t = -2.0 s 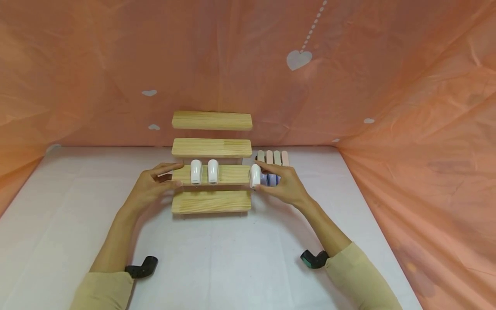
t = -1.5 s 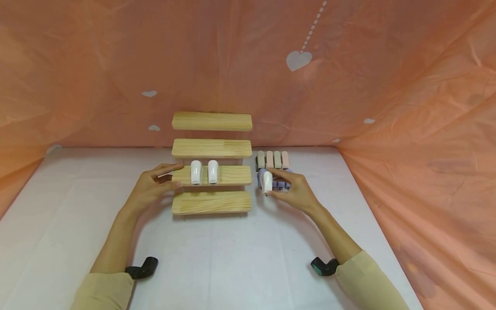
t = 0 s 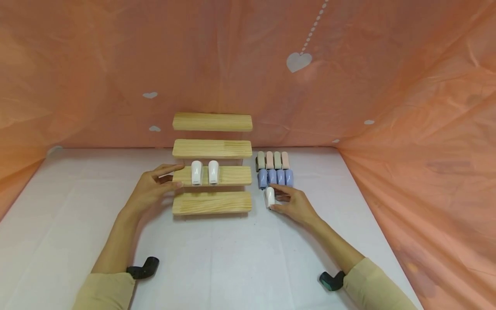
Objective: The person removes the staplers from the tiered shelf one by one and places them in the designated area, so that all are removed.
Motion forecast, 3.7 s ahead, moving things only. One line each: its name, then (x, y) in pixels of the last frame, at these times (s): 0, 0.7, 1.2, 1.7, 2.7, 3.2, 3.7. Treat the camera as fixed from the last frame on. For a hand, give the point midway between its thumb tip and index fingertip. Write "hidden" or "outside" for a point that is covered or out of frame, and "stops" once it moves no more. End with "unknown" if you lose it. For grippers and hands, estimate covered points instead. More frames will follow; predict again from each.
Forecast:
right hand: (267, 197) (268, 186) (254, 179) (235, 178) (209, 173) (209, 172) unknown

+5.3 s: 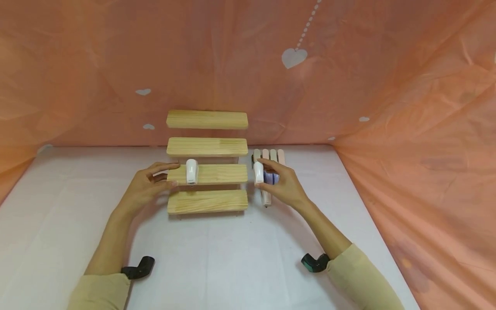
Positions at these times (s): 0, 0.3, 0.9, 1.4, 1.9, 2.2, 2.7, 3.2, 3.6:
small white stapler: (259, 173) (266, 178) (276, 184) (278, 192) (277, 195) stops
right hand: (254, 173) (261, 177) (272, 185) (273, 192) (273, 195) (273, 196) (278, 190) (269, 183) unknown

